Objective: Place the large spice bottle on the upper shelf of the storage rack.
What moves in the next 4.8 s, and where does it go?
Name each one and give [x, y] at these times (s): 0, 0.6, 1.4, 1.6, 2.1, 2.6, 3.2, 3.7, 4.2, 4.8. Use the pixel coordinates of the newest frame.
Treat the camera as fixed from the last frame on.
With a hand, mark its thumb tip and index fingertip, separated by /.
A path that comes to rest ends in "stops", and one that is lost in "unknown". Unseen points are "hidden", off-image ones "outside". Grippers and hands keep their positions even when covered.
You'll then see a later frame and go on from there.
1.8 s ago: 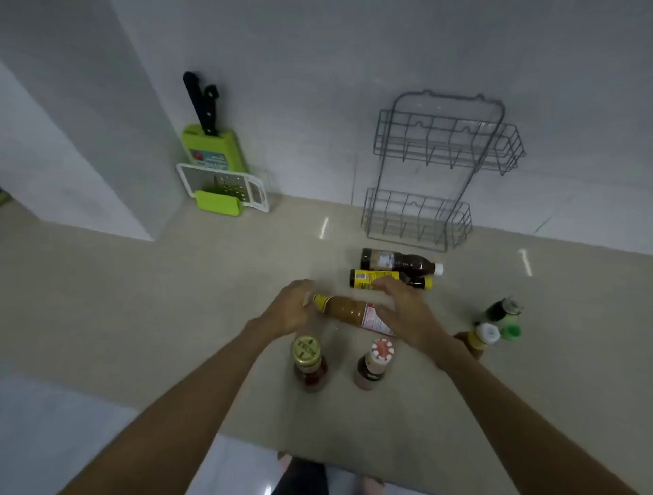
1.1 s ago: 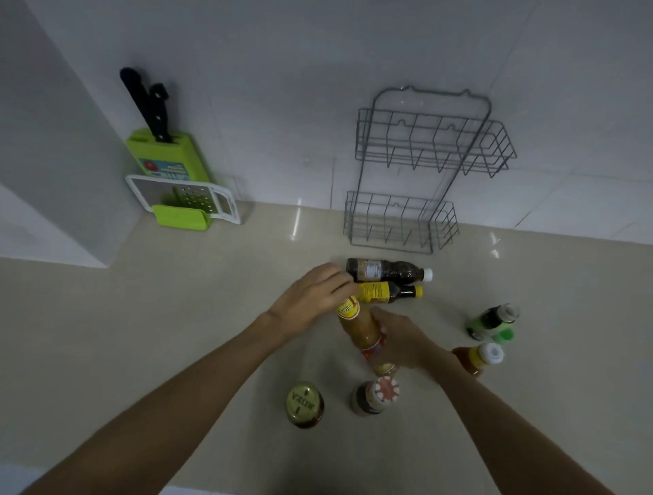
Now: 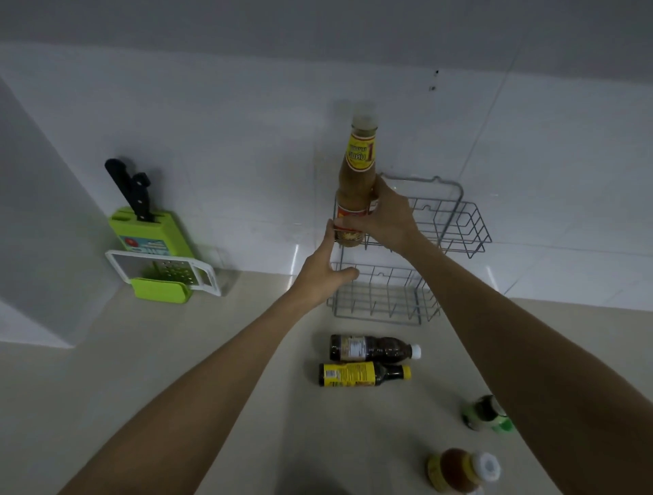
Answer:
dark sauce bottle with white cap: [373, 349] [373, 349] [369, 299] [383, 247] [442, 160] [390, 197] stops
Maggi bottle with yellow cap and label: [362, 375] [362, 375] [362, 375] [362, 375] [362, 375] [362, 375] [362, 375] [359, 372] [377, 282] [430, 201]
left hand: [358, 270]/[332, 220] [314, 306]/[307, 269] [363, 336]/[355, 307] [376, 289]/[354, 262] [363, 253]/[332, 200] [374, 252]/[345, 195] [371, 258]/[338, 193] [327, 360]/[321, 328] [365, 322]/[355, 296] [382, 253]/[344, 194]
right hand: [335, 221]/[357, 187] [376, 303]/[375, 293] [401, 297]/[386, 269] [392, 270]/[418, 234] [403, 155]/[456, 131] [382, 173]/[389, 179] [375, 191]/[393, 187] [376, 378]/[366, 358] [394, 285]/[420, 250] [427, 212]/[439, 181]

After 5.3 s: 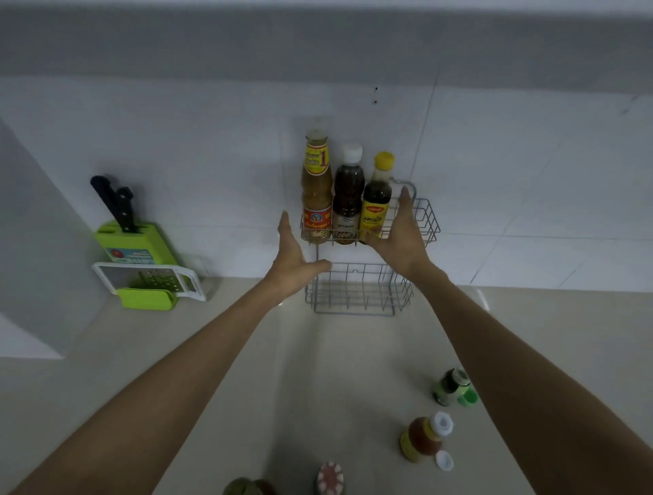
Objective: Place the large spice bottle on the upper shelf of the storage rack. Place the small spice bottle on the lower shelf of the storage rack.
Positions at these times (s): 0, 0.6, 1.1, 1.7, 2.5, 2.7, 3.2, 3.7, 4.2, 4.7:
red sauce bottle with gold cap: [250, 487] outside outside [269, 418] [317, 333] [322, 312] [333, 270] [318, 276] stops
left hand: [332, 262]/[290, 212] outside outside/[254, 483] [305, 415]/[299, 405] [334, 390]/[315, 337] [327, 370]/[315, 328] [313, 312]/[296, 282] [314, 319]/[310, 289] [290, 371]/[302, 339] outside
right hand: [362, 230]/[402, 192] outside/[240, 472] [241, 425]/[219, 390] [279, 348]/[300, 326] [314, 270]/[331, 286] [315, 302]/[325, 292] [322, 280]/[332, 263] [309, 273]/[322, 261] [330, 310]/[327, 300] [315, 466]/[332, 441]

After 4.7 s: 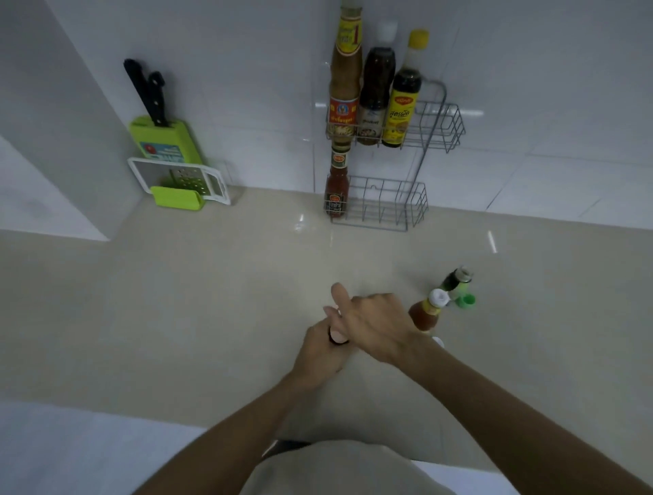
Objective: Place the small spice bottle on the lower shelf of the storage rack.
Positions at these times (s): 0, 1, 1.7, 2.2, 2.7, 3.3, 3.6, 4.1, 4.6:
small dark bottle with red-and-white cap: [338, 333] [328, 331] [373, 233] [379, 167] [359, 186] stops
orange chili sauce bottle with yellow label: [426, 311] [426, 311] [426, 311] [426, 311] [426, 311] [426, 311] [425, 315] [416, 308] [406, 304]
white bottle cap: [438, 342] [438, 342] [438, 342] [438, 342] [438, 342] [438, 342] [438, 344] [455, 262] [448, 261]
left hand: [355, 348]/[352, 351] [347, 347]/[345, 337] [370, 285]/[366, 264] [344, 206]/[316, 171] [339, 213]/[329, 182] [370, 279]/[377, 257] [431, 341]/[442, 300] [435, 321]/[427, 305] [415, 324]/[425, 314]
right hand: [328, 307]/[343, 297] [352, 274]/[373, 266] [374, 182]/[388, 201] [368, 170]/[378, 160] [351, 185]/[363, 178] [446, 255]/[446, 248] [441, 345]/[432, 334] [460, 259]/[456, 258] [456, 263]/[448, 250]

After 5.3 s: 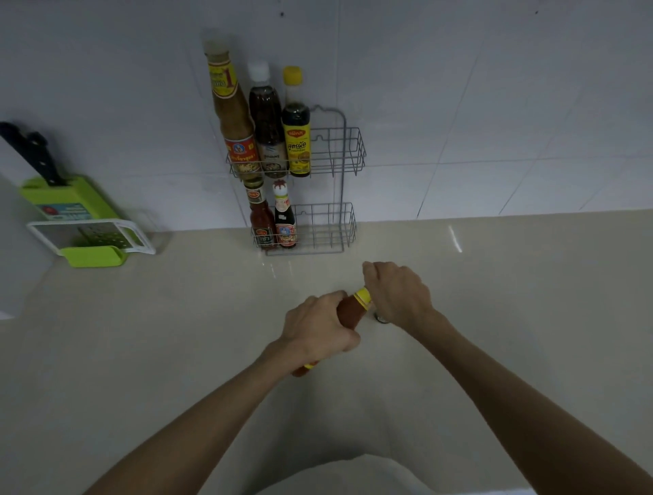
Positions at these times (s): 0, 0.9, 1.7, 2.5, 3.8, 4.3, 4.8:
orange chili sauce bottle with yellow label: [337, 324] [316, 202] [306, 216] stops
small dark bottle with green label: [381, 317] [381, 317] [381, 317] [382, 297] [341, 300] [350, 288] [354, 260]
white bottle cap: hidden [333, 192] [304, 190] stops
green bottle cap: [403, 314] [403, 314] [403, 314] [409, 280] [366, 267] [377, 267] [370, 221]
left hand: [349, 349]/[345, 323] [283, 244]/[247, 216] [278, 245]/[243, 224] [393, 305]/[386, 294] [359, 309]/[358, 306] [372, 301]/[370, 293] [361, 292]/[356, 259]
right hand: [362, 278]/[372, 278] [311, 207]/[322, 194] [329, 215]/[333, 193] [407, 291]/[405, 270] [364, 275]/[361, 262] [385, 245]/[386, 257] [353, 220]/[358, 232]

